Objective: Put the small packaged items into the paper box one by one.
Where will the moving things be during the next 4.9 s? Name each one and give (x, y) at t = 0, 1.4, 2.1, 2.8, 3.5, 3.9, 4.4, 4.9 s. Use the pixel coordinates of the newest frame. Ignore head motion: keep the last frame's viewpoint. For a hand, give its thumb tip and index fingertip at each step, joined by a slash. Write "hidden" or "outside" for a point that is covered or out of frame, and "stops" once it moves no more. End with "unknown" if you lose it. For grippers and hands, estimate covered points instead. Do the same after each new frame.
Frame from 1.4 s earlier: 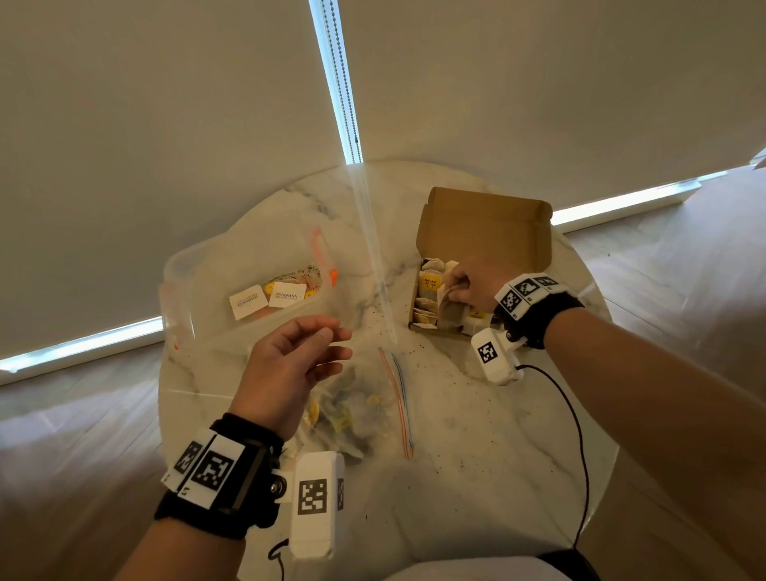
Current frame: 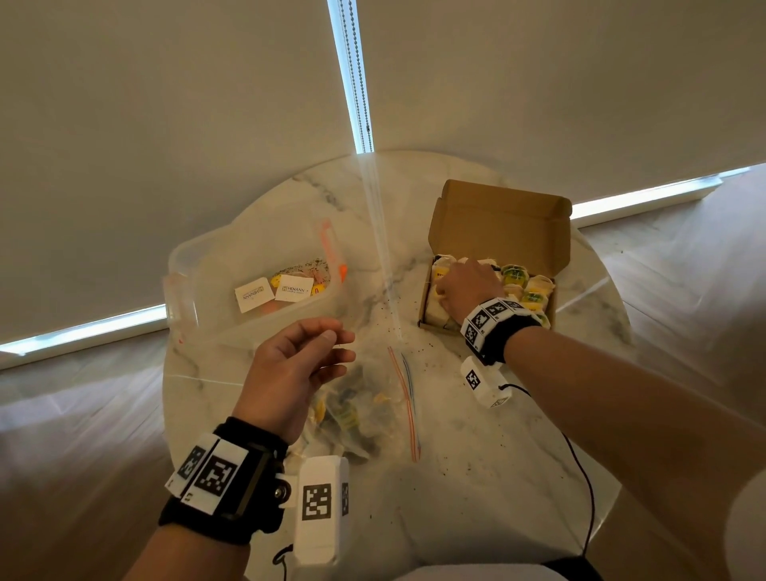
clear zip bag: (363, 407) (372, 418) (366, 423) (357, 474) outside stops
bunch of tea bags: hidden hidden hidden (426, 403) (469, 433) (447, 467) (414, 441) (391, 421)
left hand: (328, 336)/(341, 327) (386, 452)/(372, 420) (366, 449)/(369, 424) (370, 464)/(367, 426) (437, 418)/(432, 392) (406, 437)/(449, 370) (363, 354)/(445, 353) (379, 364)/(432, 365)
right hand: (445, 293)/(446, 296) (434, 390)/(434, 393) (388, 410)/(366, 393) (427, 424)/(418, 397) (449, 454)/(455, 409) (434, 477)/(421, 440) (420, 450)/(400, 423) (401, 462)/(378, 377)

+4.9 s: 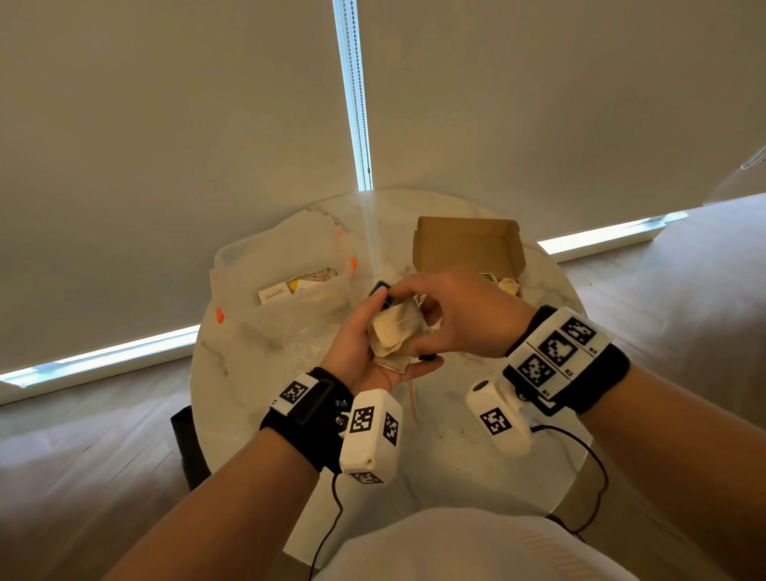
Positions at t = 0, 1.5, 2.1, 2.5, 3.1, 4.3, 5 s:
bunch of tea bags: (395, 331) (386, 321) (389, 323) (384, 332) (389, 330) (393, 316) (379, 308)
tea bag with yellow tag: hidden hidden (404, 314) (425, 247) (493, 279) (455, 294) hidden
left hand: (386, 289)/(422, 296) (369, 278)/(425, 288) (363, 283)/(401, 292) (369, 289)/(395, 301) (384, 287)/(403, 296) (363, 273)/(396, 279) (352, 277)/(390, 289)
right hand: (403, 353)/(385, 300) (398, 352)/(391, 357) (411, 300)/(394, 296) (441, 225)/(431, 217) (496, 263)/(486, 262) (449, 291)/(448, 291) (396, 322)/(390, 317)

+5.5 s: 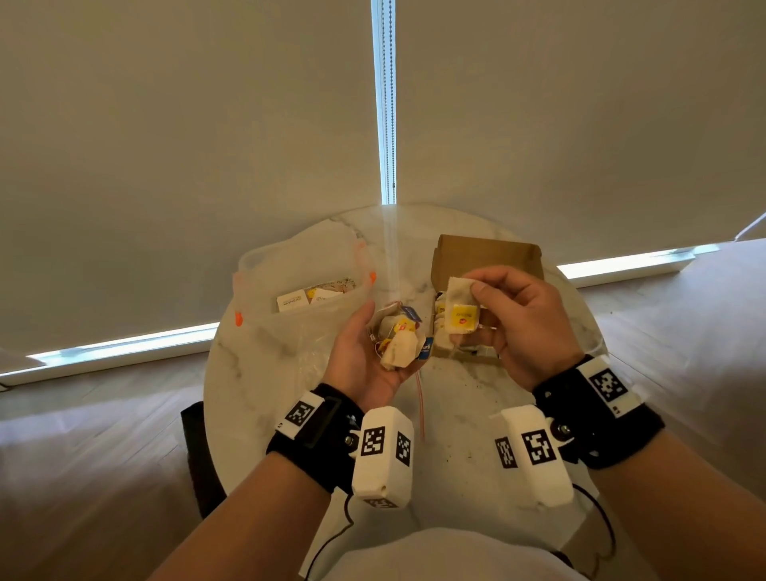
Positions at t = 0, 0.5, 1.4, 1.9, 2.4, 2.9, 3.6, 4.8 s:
bunch of tea bags: (399, 338) (399, 341) (393, 345) (400, 356) (402, 352) (380, 341) (383, 297) (394, 273)
tea bag with yellow tag: (461, 307) (455, 301) (431, 295) (392, 312) (444, 252) (475, 244) (426, 301) (441, 265)
left hand: (376, 300)/(407, 306) (377, 302)/(407, 302) (398, 310)/(411, 318) (412, 314)/(420, 332) (418, 320)/(426, 330) (381, 305)/(394, 324) (418, 287)/(411, 277) (423, 262)/(424, 253)
right hand: (474, 286)/(465, 281) (457, 313)/(460, 280) (436, 290)/(435, 287) (398, 304)/(393, 297) (451, 236)/(448, 234) (487, 227)/(488, 226) (432, 282)/(427, 284) (435, 334)/(434, 328)

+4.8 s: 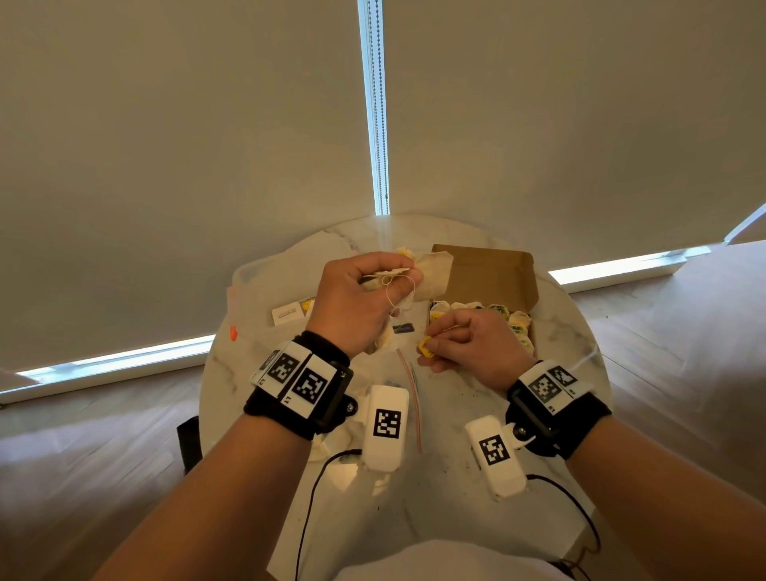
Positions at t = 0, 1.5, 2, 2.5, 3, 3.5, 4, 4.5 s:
bunch of tea bags: (385, 285) (397, 313) (393, 309) (383, 295) (403, 313) (399, 310) (394, 307) (390, 313)
tea bag with yellow tag: (432, 276) (433, 313) (442, 305) (453, 311) (443, 317) (435, 311) (436, 310) (440, 300)
left hand: (414, 274)/(414, 265) (424, 306)/(425, 303) (415, 302)/(424, 297) (401, 297)/(405, 273) (422, 320)/(432, 297) (418, 314)/(421, 308) (416, 309)/(422, 302) (417, 315)/(428, 290)
right hand: (429, 344)/(427, 338) (448, 292)/(440, 286) (450, 297)/(453, 296) (462, 294)/(462, 291) (447, 298)/(445, 294) (444, 287)/(440, 288) (447, 299)/(442, 301) (455, 288)/(445, 288)

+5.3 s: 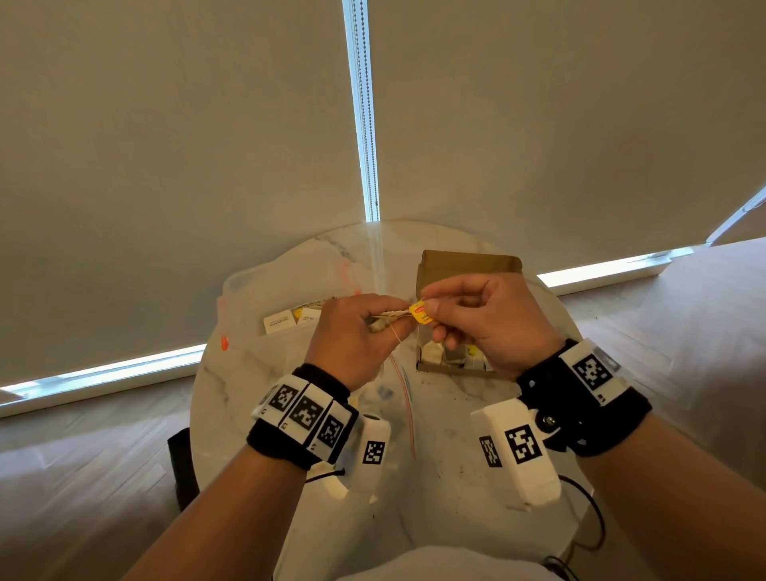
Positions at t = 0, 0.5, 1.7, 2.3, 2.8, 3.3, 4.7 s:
bunch of tea bags: (382, 321) (384, 320) (371, 312) (366, 316) (373, 316) (370, 318) (362, 313)
tea bag with yellow tag: (420, 317) (425, 327) (408, 309) (479, 284) (433, 344) (430, 348) hidden
tea bag with blue tag: hidden hidden hidden (373, 297) (378, 299) (377, 298) (400, 302)
left hand: (414, 316)/(418, 305) (414, 316)/(417, 309) (397, 307)/(396, 299) (382, 303)/(383, 300) (382, 307)/(384, 303) (379, 307)/(383, 304) (388, 293)/(384, 292)
right hand: (428, 305)/(424, 296) (430, 311)/(422, 304) (419, 306)/(413, 294) (486, 280)/(487, 272) (436, 337)/(435, 335) (441, 340)/(430, 337) (406, 353)/(399, 352)

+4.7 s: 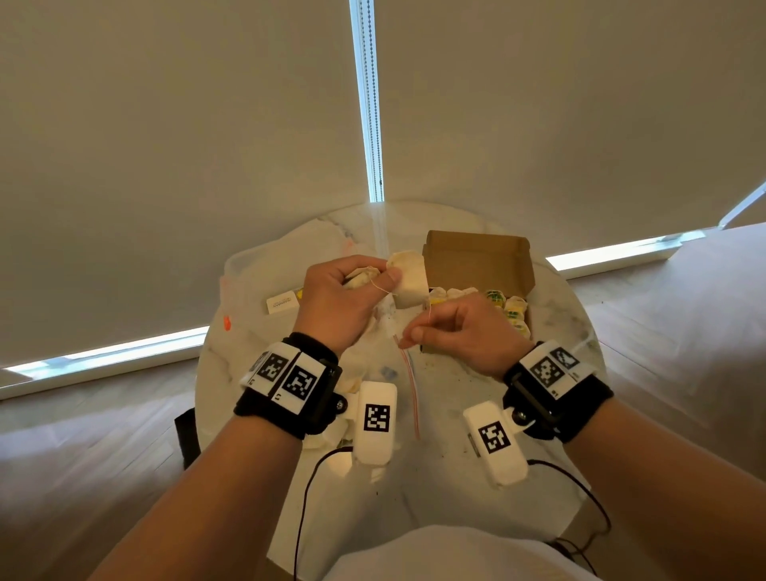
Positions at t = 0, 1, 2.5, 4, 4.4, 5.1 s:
bunch of tea bags: (369, 290) (360, 285) (373, 304) (366, 312) (372, 314) (372, 311)
tea bag with blue tag: (408, 279) (398, 267) (415, 311) (448, 262) (408, 293) (478, 312)
left hand: (396, 270)/(391, 269) (383, 253)/(383, 258) (401, 294)/(402, 299) (340, 254)/(394, 285) (348, 252)/(406, 286) (353, 260)/(397, 288)
right hand: (414, 331)/(406, 330) (423, 350)/(397, 346) (423, 298)/(416, 289) (459, 256)/(456, 250) (422, 268)/(414, 285) (480, 311)/(484, 305)

